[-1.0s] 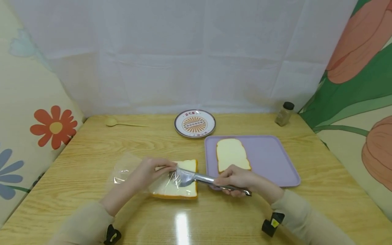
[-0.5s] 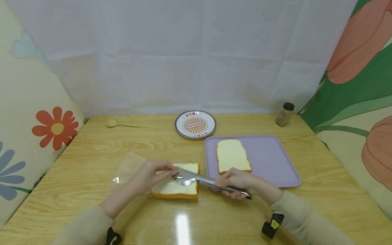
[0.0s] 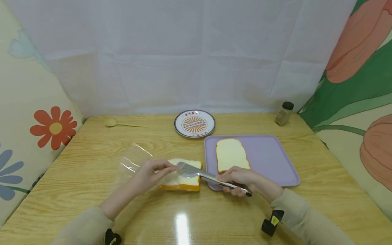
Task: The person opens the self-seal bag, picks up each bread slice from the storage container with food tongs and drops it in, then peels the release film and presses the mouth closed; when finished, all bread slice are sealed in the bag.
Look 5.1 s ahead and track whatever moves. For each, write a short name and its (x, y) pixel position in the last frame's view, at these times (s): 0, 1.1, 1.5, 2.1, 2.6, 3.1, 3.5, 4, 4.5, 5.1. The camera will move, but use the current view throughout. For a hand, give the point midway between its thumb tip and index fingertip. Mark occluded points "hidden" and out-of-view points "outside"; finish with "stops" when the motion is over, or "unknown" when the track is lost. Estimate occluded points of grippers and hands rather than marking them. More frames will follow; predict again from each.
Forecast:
clear plastic self-seal bag: (142, 171) (140, 180) (138, 176) (135, 172) (137, 173) (137, 175) (134, 184) (134, 182) (134, 182) (136, 176)
white bread slice with orange crust: (179, 176) (173, 181) (172, 181) (172, 176) (174, 175) (172, 173) (168, 183) (170, 183) (168, 177) (168, 176)
stainless steel food tongs: (213, 178) (207, 182) (210, 184) (211, 182) (214, 181) (215, 181) (207, 187) (210, 186) (208, 182) (209, 183)
left hand: (163, 170) (165, 170) (161, 168) (161, 169) (159, 169) (158, 168) (162, 172) (161, 172) (159, 162) (164, 163)
right hand: (205, 182) (200, 187) (202, 188) (205, 188) (207, 186) (207, 186) (202, 191) (204, 191) (203, 187) (200, 186)

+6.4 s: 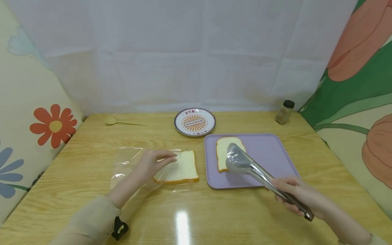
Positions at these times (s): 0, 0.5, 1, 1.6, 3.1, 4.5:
white bread slice with orange crust: (231, 153) (231, 153) (231, 153) (234, 151) (237, 150) (200, 169)
stainless steel food tongs: (268, 181) (278, 196) (270, 195) (269, 193) (262, 172) (240, 175)
right hand: (258, 188) (265, 200) (257, 199) (256, 197) (249, 177) (232, 178)

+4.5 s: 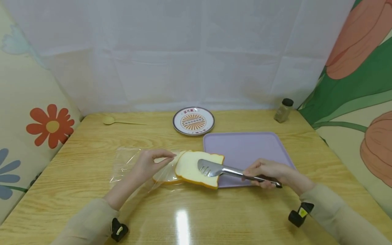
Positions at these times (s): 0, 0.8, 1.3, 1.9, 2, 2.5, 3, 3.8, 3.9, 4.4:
clear plastic self-seal bag: (141, 168) (140, 171) (137, 173) (137, 173) (137, 174) (137, 173) (134, 177) (133, 178) (133, 178) (134, 174)
white bread slice with orange crust: (169, 171) (168, 177) (164, 181) (161, 180) (161, 180) (160, 180) (160, 186) (161, 184) (161, 184) (164, 192)
white bread slice with orange crust: (199, 169) (200, 172) (192, 169) (191, 172) (191, 171) (190, 171) (188, 173) (192, 170) (193, 172) (187, 174)
stainless steel food tongs: (239, 174) (240, 171) (232, 168) (230, 169) (230, 169) (230, 174) (229, 172) (231, 170) (233, 172) (226, 173)
right hand: (231, 177) (233, 173) (225, 171) (223, 172) (222, 172) (221, 176) (221, 175) (223, 173) (225, 174) (219, 176)

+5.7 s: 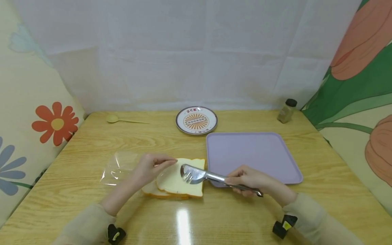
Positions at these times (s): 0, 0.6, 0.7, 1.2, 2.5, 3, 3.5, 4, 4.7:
white bread slice with orange crust: (163, 191) (163, 192) (164, 192) (163, 192) (160, 197) (161, 198) (164, 199) (164, 202) (164, 197)
white bread slice with orange crust: (182, 178) (182, 177) (180, 176) (177, 179) (175, 184) (174, 182) (174, 180) (173, 183) (174, 179)
left hand: (163, 162) (161, 167) (161, 166) (161, 166) (161, 170) (157, 165) (161, 163) (165, 168) (158, 160)

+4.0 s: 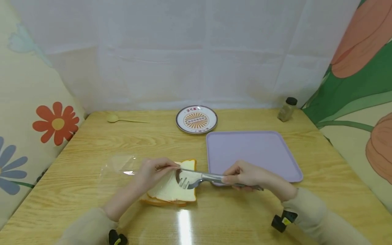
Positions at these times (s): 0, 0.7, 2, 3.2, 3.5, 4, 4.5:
white bread slice with orange crust: (164, 201) (164, 196) (164, 191) (163, 193) (162, 199) stops
white bread slice with orange crust: (173, 182) (174, 178) (173, 172) (172, 174) (169, 183) (166, 180) (165, 180)
left hand: (165, 167) (158, 160) (157, 164) (157, 168) (157, 167) (154, 166) (153, 166)

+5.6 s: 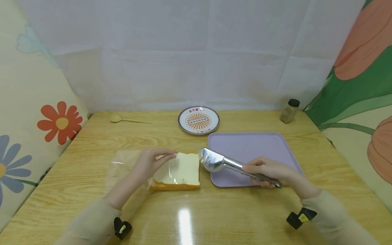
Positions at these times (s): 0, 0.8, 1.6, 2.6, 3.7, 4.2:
clear plastic self-seal bag: (138, 170) (145, 166) (147, 166) (147, 166) (146, 166) (147, 170)
white bread slice with orange crust: (173, 187) (182, 179) (182, 179) (182, 179) (182, 179) (177, 180)
white bread slice with orange crust: (177, 169) (184, 163) stops
stainless steel food tongs: (239, 167) (297, 154) (321, 156) (319, 158) (324, 161) (324, 161)
left hand: (164, 155) (168, 150) (169, 148) (171, 151) (170, 155) (166, 142)
right hand: (232, 172) (285, 155) (304, 159) (288, 151) (172, 186) (164, 177)

